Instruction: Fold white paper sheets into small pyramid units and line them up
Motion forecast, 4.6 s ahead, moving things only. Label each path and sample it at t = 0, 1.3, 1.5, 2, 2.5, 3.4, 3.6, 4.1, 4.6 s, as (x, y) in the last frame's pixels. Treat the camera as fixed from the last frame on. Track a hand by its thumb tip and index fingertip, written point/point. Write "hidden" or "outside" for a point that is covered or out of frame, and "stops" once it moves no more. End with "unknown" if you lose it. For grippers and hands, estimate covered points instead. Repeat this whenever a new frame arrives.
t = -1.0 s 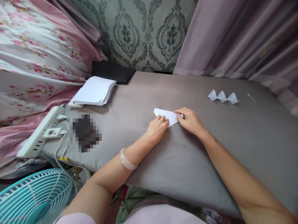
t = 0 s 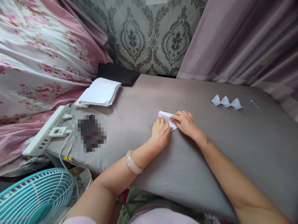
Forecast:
white paper sheet folded into a hat shape: (169, 119) (172, 121) (172, 121) (172, 121) (172, 120) (171, 121) (171, 121) (172, 124) (178, 120)
left hand: (172, 128)/(167, 125) (161, 116)/(164, 117) (159, 117)/(163, 118) (158, 122)/(162, 121) (166, 116)/(165, 116) (160, 116)/(161, 110) (160, 117)/(161, 113) (164, 118)/(163, 118) (169, 114)/(167, 113)
right hand: (173, 120)/(169, 119) (185, 123)/(179, 122) (186, 123)/(179, 123) (190, 128)/(182, 125) (172, 125)/(173, 118) (183, 123)/(184, 114) (183, 123)/(181, 115) (183, 123)/(182, 112) (191, 123)/(185, 120)

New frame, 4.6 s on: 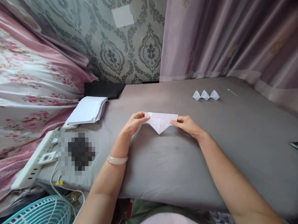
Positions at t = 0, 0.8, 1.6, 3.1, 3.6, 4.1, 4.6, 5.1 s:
white paper sheet folded into a hat shape: (160, 121) (163, 116) (161, 120) stops
left hand: (150, 118)/(150, 117) (150, 118)/(151, 119) (150, 123)/(149, 124) (149, 122)/(147, 126) (148, 123)/(155, 120) (150, 124)/(161, 123) (150, 125)/(161, 123) (148, 123)/(152, 117)
right hand: (171, 122)/(167, 120) (179, 119)/(173, 120) (173, 122)/(175, 125) (173, 122)/(175, 125) (173, 122)/(175, 125) (175, 122)/(178, 125) (169, 125)/(162, 124) (161, 131)/(161, 124)

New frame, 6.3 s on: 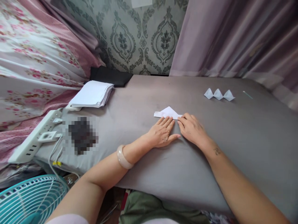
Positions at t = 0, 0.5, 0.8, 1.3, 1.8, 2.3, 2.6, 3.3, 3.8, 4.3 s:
white paper sheet folded into a hat shape: (169, 113) (169, 113) (168, 113) (169, 114) (172, 115) (169, 116) (171, 112) (164, 111) (160, 105) (164, 113)
left hand: (181, 138)/(175, 121) (177, 132)/(166, 117) (164, 123)/(152, 113) (161, 118)/(162, 114) (163, 111)/(162, 114) (166, 111)/(165, 113) (170, 112)/(165, 109) (166, 109)/(169, 107) (162, 107)/(167, 102) (160, 105)/(167, 105)
right hand: (179, 122)/(177, 121) (180, 122)/(177, 121) (180, 122)/(177, 121) (182, 121)/(178, 117) (183, 117)/(180, 118) (178, 122)/(176, 119) (179, 121)/(175, 121) (167, 107)/(167, 107) (159, 105)/(159, 106) (160, 106)/(160, 108)

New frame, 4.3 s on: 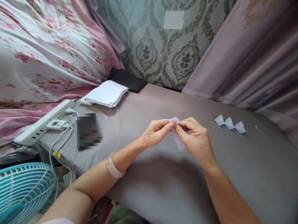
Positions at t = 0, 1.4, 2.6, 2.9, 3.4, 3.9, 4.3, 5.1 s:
white paper sheet folded into a hat shape: (178, 133) (163, 126) (176, 139) (175, 141) (178, 140) (194, 145) (203, 149) (207, 145)
left hand: (176, 125)/(182, 126) (159, 124)/(162, 127) (172, 124)/(171, 118) (173, 127)/(171, 129) (172, 127)/(168, 128) (177, 139)/(172, 139) (180, 145)/(175, 147) (206, 149)/(211, 139)
right hand: (174, 125)/(173, 126) (167, 133)/(161, 128) (175, 127)/(172, 130) (173, 129)/(170, 133) (185, 139)/(181, 138) (206, 144)/(201, 140) (219, 145)/(211, 145) (225, 152)/(220, 149)

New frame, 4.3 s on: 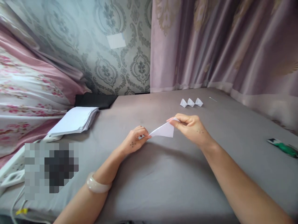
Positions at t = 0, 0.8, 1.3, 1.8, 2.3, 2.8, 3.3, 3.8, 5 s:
white paper sheet folded into a hat shape: (165, 129) (148, 124) (139, 121) (139, 124) (138, 125) (136, 129) (137, 129) (138, 132) (137, 129)
left hand: (151, 136)/(149, 139) (150, 127)/(152, 118) (135, 111)/(138, 110) (132, 115)/(137, 113) (132, 115)/(136, 113) (132, 115)/(137, 113) (134, 116)/(137, 113) (134, 115)/(138, 114) (128, 114)/(133, 114)
right hand: (169, 121)/(167, 124) (155, 122)/(153, 122) (141, 113)/(145, 110) (139, 118)/(137, 116) (139, 118)/(131, 113) (137, 119)/(133, 115) (138, 117)/(135, 114) (136, 117)/(135, 117) (132, 122)/(135, 116)

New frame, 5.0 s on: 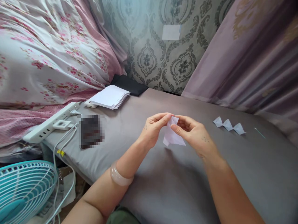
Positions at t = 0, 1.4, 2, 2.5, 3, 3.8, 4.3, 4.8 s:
white paper sheet folded into a hat shape: (173, 133) (169, 136) (166, 136) (165, 137) (169, 137) (176, 145) (175, 148) (173, 148)
left hand: (170, 115)/(174, 116) (171, 118)/(169, 120) (170, 118)/(169, 120) (172, 119)/(173, 118) (173, 119)/(171, 119) (174, 126)/(171, 128) (172, 130)/(170, 131) (170, 129)/(169, 131)
right hand: (171, 125)/(172, 118) (170, 123)/(169, 118) (172, 126)/(168, 117) (175, 130)/(170, 117) (173, 121)/(170, 121) (171, 128)/(172, 132) (169, 132)/(171, 134) (169, 134)/(170, 135)

